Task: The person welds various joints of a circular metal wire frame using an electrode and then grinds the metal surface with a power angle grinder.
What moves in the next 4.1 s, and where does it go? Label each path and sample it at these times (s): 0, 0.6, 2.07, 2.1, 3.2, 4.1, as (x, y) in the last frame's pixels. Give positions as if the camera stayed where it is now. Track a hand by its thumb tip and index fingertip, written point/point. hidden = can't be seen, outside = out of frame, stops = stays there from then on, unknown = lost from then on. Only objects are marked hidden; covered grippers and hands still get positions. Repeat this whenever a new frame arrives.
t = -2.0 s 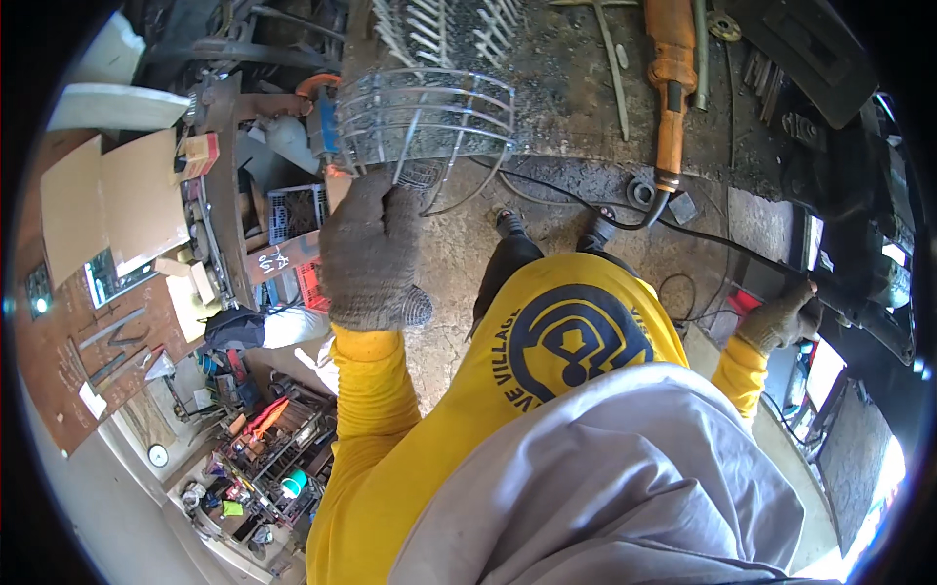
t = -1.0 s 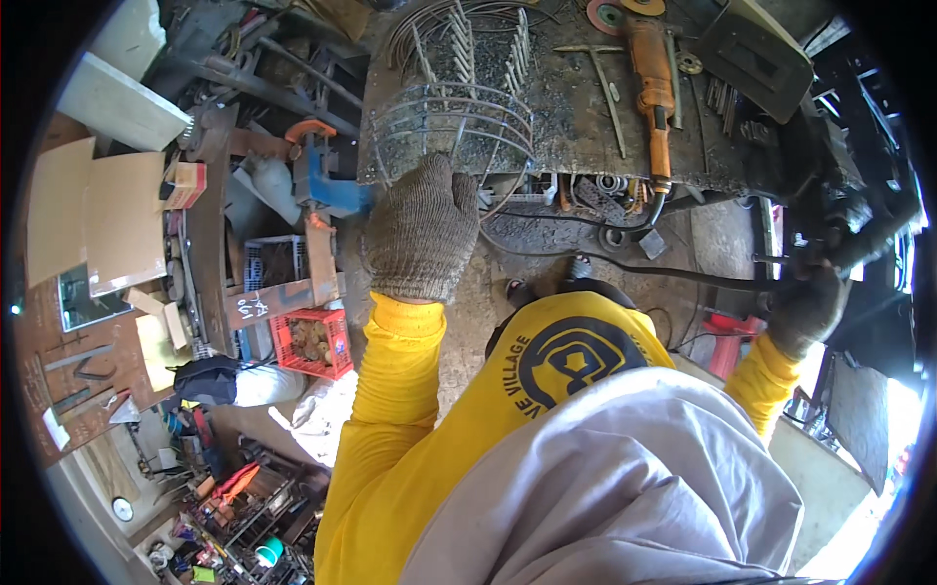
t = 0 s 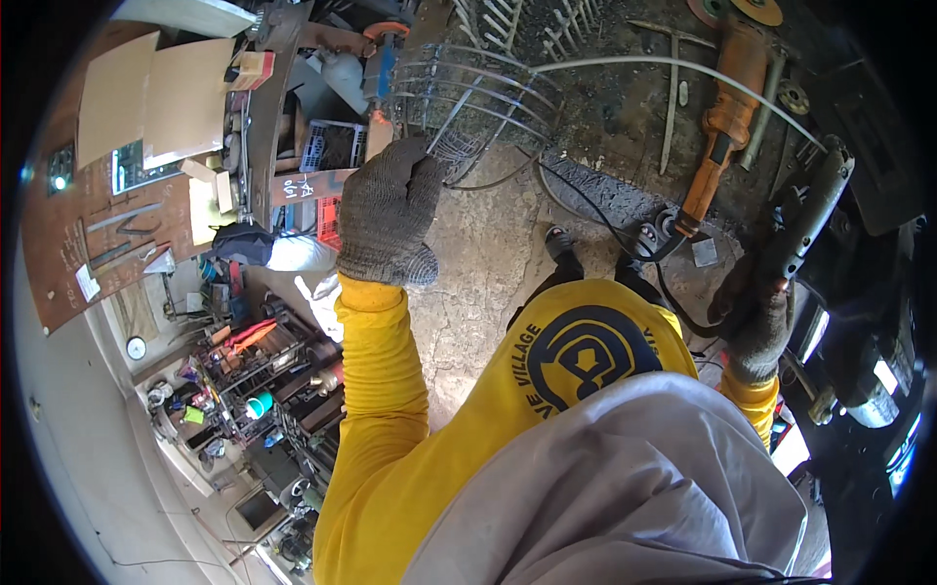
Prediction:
welding electrode holder with electrode: (813, 216) (780, 206) (763, 200) (764, 201) (794, 187) (806, 199)
right hand: (782, 284)/(750, 236) (755, 269)/(736, 238) (744, 264)/(721, 243) (744, 264)/(722, 241) (747, 252)/(768, 233) (754, 253)/(770, 229)

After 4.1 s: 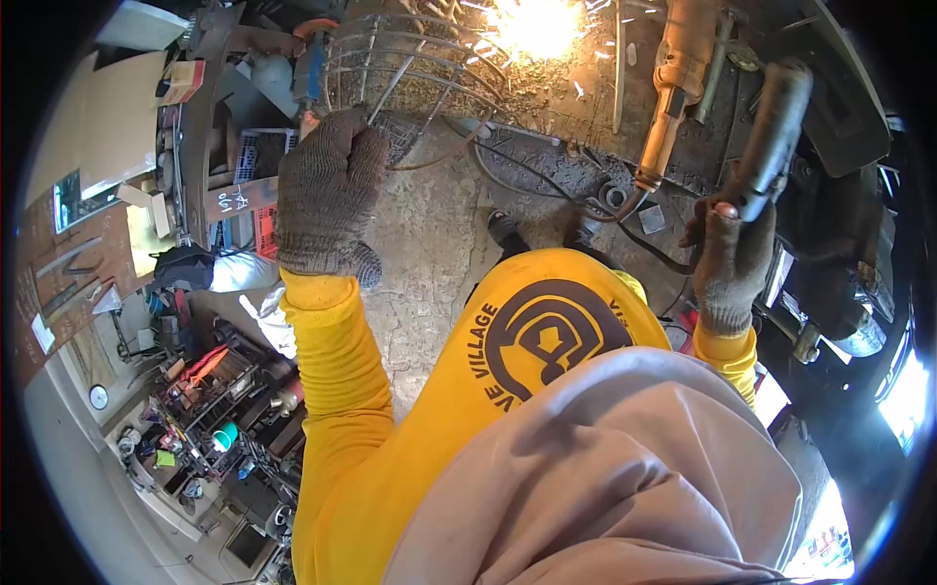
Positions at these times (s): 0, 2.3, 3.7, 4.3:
welding electrode holder with electrode: (769, 142) (727, 156) (727, 157) (717, 150)
right hand: (723, 198)/(733, 176) (697, 231)/(680, 202) (710, 215)/(679, 197) (693, 214)/(667, 192)

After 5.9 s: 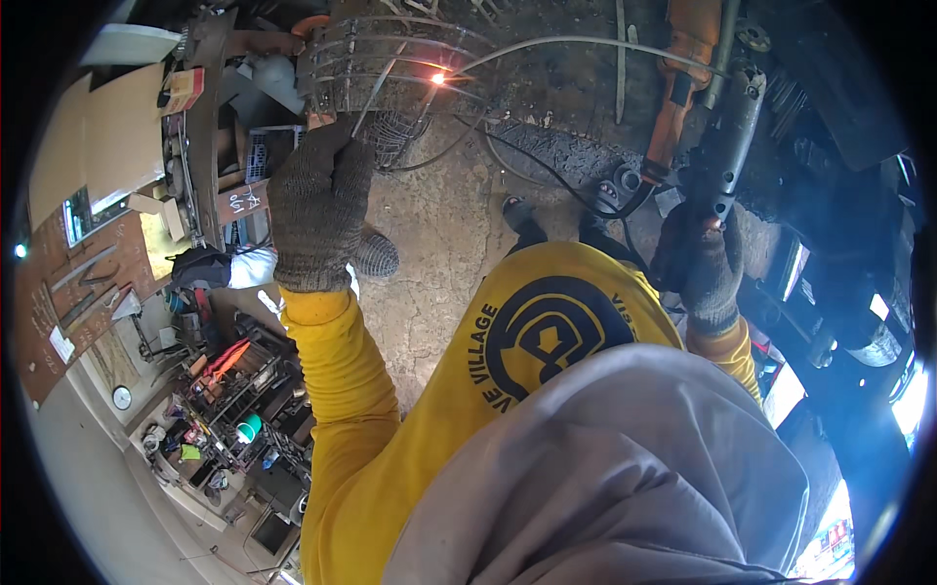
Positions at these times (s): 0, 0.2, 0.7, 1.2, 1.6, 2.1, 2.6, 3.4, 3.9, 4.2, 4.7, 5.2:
welding electrode holder with electrode: (736, 143) (734, 143) (724, 136) (745, 151) (740, 148) (729, 139) (768, 176) (862, 234) (898, 409) (885, 418) (866, 397) (852, 361)
short thin metal rod: (375, 97) (375, 97) (377, 97) (378, 97) (379, 98) (366, 117) (369, 109) (375, 95) (415, 155) (459, 181) (489, 175) (459, 185)
left hand: (361, 149)/(350, 127) (362, 151)/(352, 127) (333, 168)/(329, 164) (365, 148)/(355, 127) (366, 149)/(356, 125) (363, 152)/(349, 146) (363, 149)/(355, 132) (366, 141)/(351, 134) (373, 221)/(372, 202) (417, 232)/(418, 218) (436, 218)/(438, 203) (415, 236)/(414, 215)
right hand: (713, 217)/(682, 198) (710, 216)/(682, 195) (704, 214)/(678, 187) (722, 227)/(694, 200) (715, 218)/(684, 203) (707, 223)/(683, 189) (728, 244)/(702, 201) (795, 264)/(814, 227) (877, 383)/(883, 367) (863, 393)/(871, 393) (864, 371)/(864, 377) (841, 327)/(845, 366)

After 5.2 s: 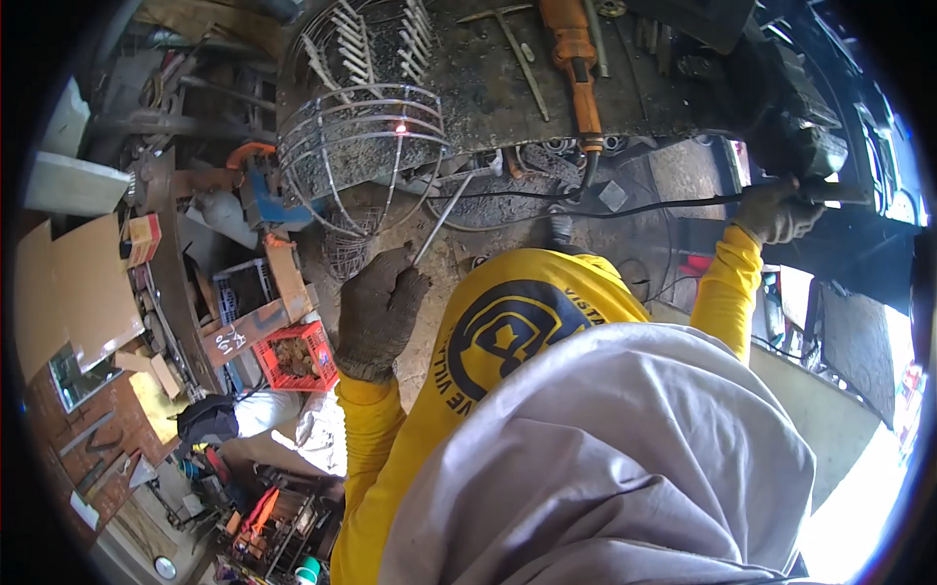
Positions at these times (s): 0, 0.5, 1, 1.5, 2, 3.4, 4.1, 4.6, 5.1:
welding electrode holder with electrode: (820, 192) (783, 194) stops
short thin metal rod: (442, 219) (417, 244) (379, 275) (486, 137) (452, 160) (369, 202) (298, 238) (295, 240) (285, 241)
left hand: (420, 279)/(412, 261) (393, 304)/(385, 283) (366, 335)/(360, 313) (487, 248)/(486, 226) (418, 259)/(415, 241) (420, 201)/(429, 201) (340, 226)/(340, 221) (326, 228)/(333, 231) (320, 231)/(329, 237)
right hand: (793, 171)/(819, 201) (662, 129)/(682, 103) (471, 99)/(491, 85) (502, 182)/(497, 186) (500, 173)/(500, 163) (439, 255)/(441, 223) (454, 178)/(457, 157) (458, 171)/(446, 145) (512, 241)/(504, 215)

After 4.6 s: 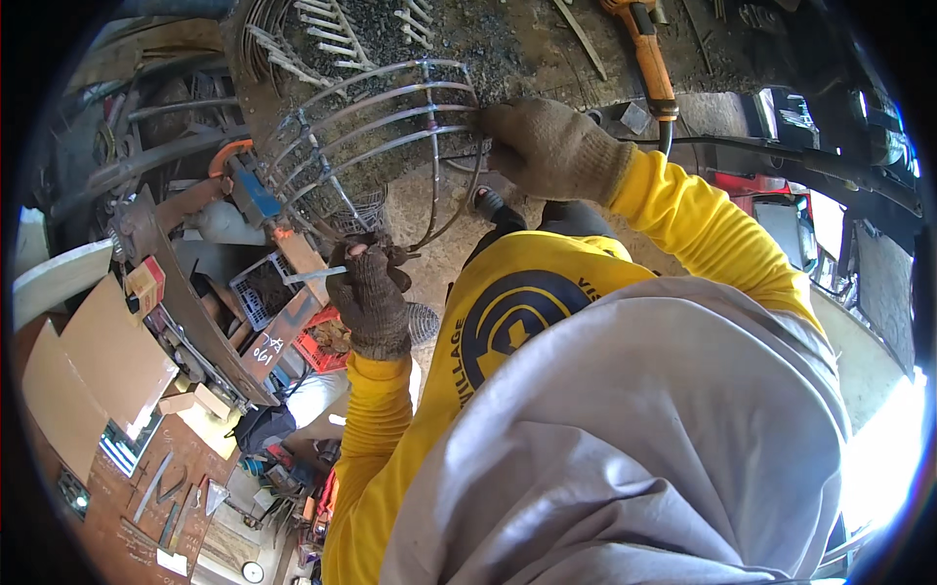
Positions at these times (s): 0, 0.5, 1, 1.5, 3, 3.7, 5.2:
welding electrode holder with electrode: (834, 170) (834, 170) (834, 170) (834, 170) (834, 170) (834, 170) (912, 274)
short thin metal rod: (319, 273) (311, 287) (352, 312) (406, 284) (427, 291) (417, 273) (393, 278)
left hand: (351, 251)/(359, 248) (348, 261)/(360, 263) (390, 287)/(397, 278) (433, 286)/(436, 288) (432, 309)/(434, 314) (420, 288)/(421, 295) (386, 345)/(380, 302)
right hand: (498, 153)/(475, 122) (574, 228)/(558, 196) (603, 229)/(579, 194) (626, 214)/(596, 181) (639, 151)/(637, 119) (586, 266)/(595, 237) (851, 227)/(866, 227)

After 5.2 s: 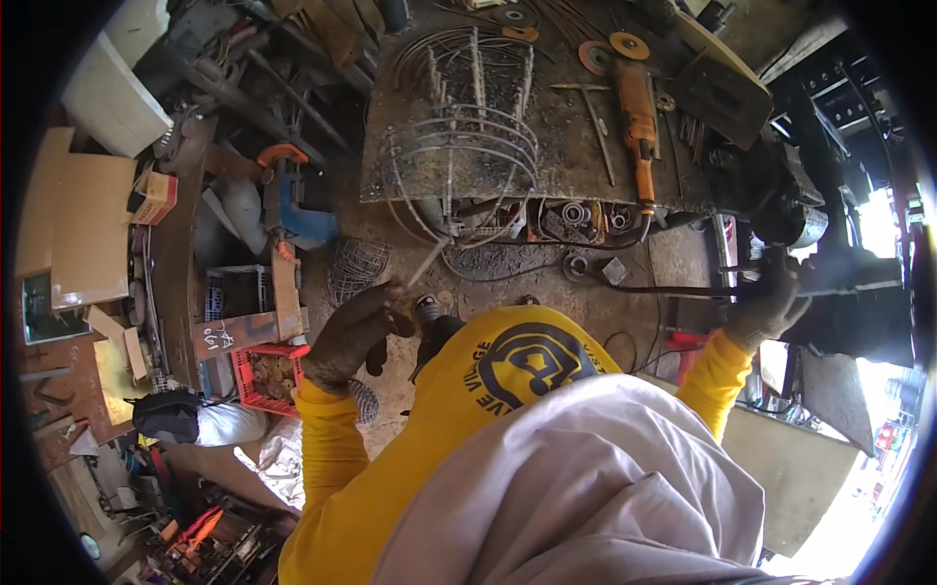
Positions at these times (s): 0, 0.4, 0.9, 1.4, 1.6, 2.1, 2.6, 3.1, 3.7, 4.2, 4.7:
welding electrode holder with electrode: (834, 278) (614, 176) (307, 187) (291, 240) (288, 238) (243, 226) (252, 167) (270, 149) (346, 156) (381, 170) (380, 171)
short thin metal rod: (425, 266) (413, 247) (395, 217) (425, 263) (483, 289) (491, 241) (411, 169) (399, 163) (405, 170) stops
left hand: (391, 318)/(398, 288) (422, 290)/(446, 239) (359, 272)/(367, 248) (354, 323)/(350, 293) (333, 313)/(334, 284) (291, 282)/(290, 247) (260, 189)/(270, 179) (279, 165)/(296, 167) (342, 184)/(364, 189) (377, 216)/(385, 193) (371, 213)/(392, 175)
right hand: (777, 265)/(790, 264) (497, 256)/(547, 230) (359, 301)/(370, 251) (368, 287)/(368, 281) (435, 286)/(429, 270) (485, 298)/(487, 280) (434, 233)/(450, 224) (400, 205)/(413, 204) (397, 224)/(411, 211) stops

